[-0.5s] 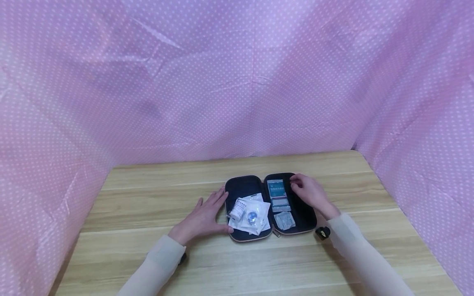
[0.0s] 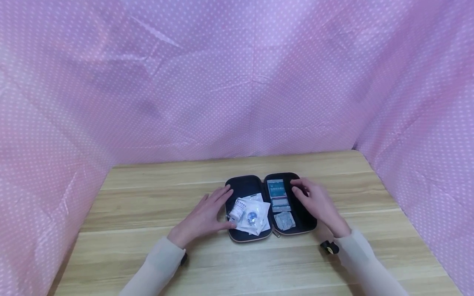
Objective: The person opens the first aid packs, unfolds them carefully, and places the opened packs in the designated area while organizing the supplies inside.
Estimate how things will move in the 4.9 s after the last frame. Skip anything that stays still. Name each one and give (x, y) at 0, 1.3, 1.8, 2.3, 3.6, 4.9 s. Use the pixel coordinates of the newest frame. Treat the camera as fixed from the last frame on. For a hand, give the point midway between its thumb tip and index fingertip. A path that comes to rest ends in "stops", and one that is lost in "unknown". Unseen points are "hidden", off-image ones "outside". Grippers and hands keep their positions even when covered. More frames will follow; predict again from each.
wrapped white bandage roll: (238, 210) (236, 192) (240, 183) (242, 185) stops
white printed rectangular sachet: (256, 197) (256, 197) (256, 197) (256, 197) (256, 197) (256, 214)
stack of white square gauze packets: (250, 216) (250, 216) (250, 216) (250, 216) (252, 217) (232, 214)
blue tape roll in clear wrapper: (253, 218) (253, 218) (253, 218) (253, 218) (252, 219) (232, 214)
left hand: (232, 210) (231, 194) (237, 184) (239, 188) (252, 223) (230, 218)
right hand: (292, 186) (273, 209) (273, 210) (272, 210) (272, 205) (258, 219)

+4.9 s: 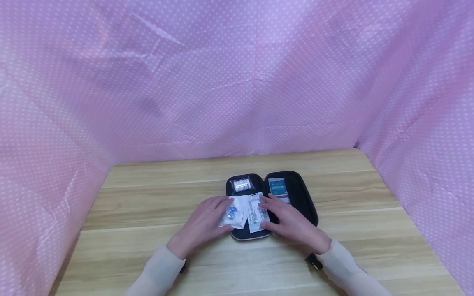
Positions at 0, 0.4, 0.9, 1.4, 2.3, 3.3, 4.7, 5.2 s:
white printed rectangular sachet: (257, 212) (257, 213) (257, 207) (264, 211) (266, 212) (293, 201) (304, 185) (300, 188)
stack of white square gauze packets: (233, 212) (233, 212) (233, 212) (233, 213) (234, 213) (232, 213) (242, 217) (242, 216)
blue tape roll in clear wrapper: (233, 212) (236, 212) (235, 212) (236, 212) (237, 213) (238, 213) (247, 217) (248, 217)
right hand: (259, 217) (257, 222) (261, 220) (274, 227) (268, 203) (297, 197) (310, 184) (305, 185)

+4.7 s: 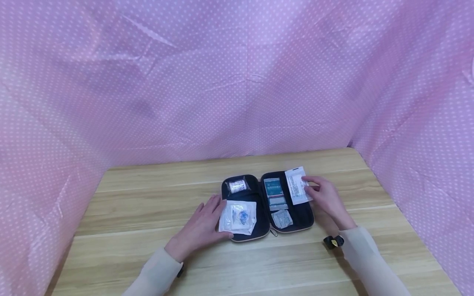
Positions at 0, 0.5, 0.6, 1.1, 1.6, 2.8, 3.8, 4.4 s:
white printed rectangular sachet: (298, 185) (296, 187) (296, 187) (295, 188) (291, 191) (282, 192) (277, 192) (274, 193)
right hand: (305, 183) (300, 185) (300, 185) (300, 185) (296, 189) (290, 188) (287, 189) (286, 189)

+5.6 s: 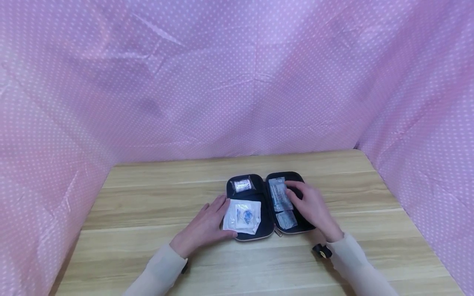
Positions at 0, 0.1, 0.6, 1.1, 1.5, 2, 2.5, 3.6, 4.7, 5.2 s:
stack of white square gauze packets: (242, 216) (242, 216) (242, 216) (242, 216) (242, 216) (242, 216) (242, 216) (242, 216) (240, 214) (237, 200)
blue tape roll in clear wrapper: (248, 216) (248, 216) (248, 216) (248, 216) (249, 216) (255, 209) (276, 195) (284, 196) stops
right hand: (285, 188) (281, 190) (261, 200) (245, 214) (245, 219) (251, 212) (273, 198) (282, 198) (266, 213) (264, 214)

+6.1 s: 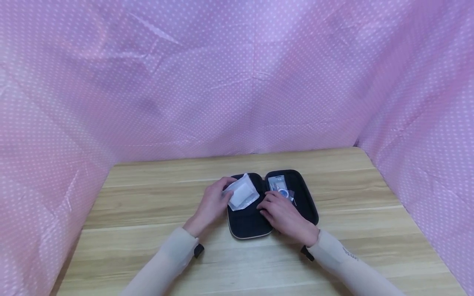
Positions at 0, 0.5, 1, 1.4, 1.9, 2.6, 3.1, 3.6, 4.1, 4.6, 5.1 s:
stack of white square gauze packets: (241, 192) (245, 197) (247, 206) (250, 217) stops
left hand: (232, 187) (238, 188) (241, 197) (245, 205) (247, 221) (247, 229) (247, 226) (235, 205) (230, 198) stops
right hand: (259, 213) (259, 214) (258, 214) (259, 214) (259, 214) (259, 214) (258, 209) (256, 196) (244, 189) (238, 188) (241, 186)

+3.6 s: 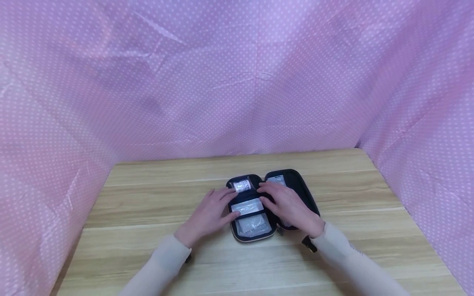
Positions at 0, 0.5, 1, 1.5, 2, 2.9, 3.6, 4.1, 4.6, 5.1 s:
wrapped white bandage roll: (243, 186) (243, 186) (243, 186) (244, 187) (250, 185) (258, 192) (254, 199) (249, 201) stops
left hand: (237, 205) (231, 198) stops
right hand: (258, 195) (246, 189) (239, 188) (243, 186) (250, 186) (258, 196) (253, 201) (249, 205) stops

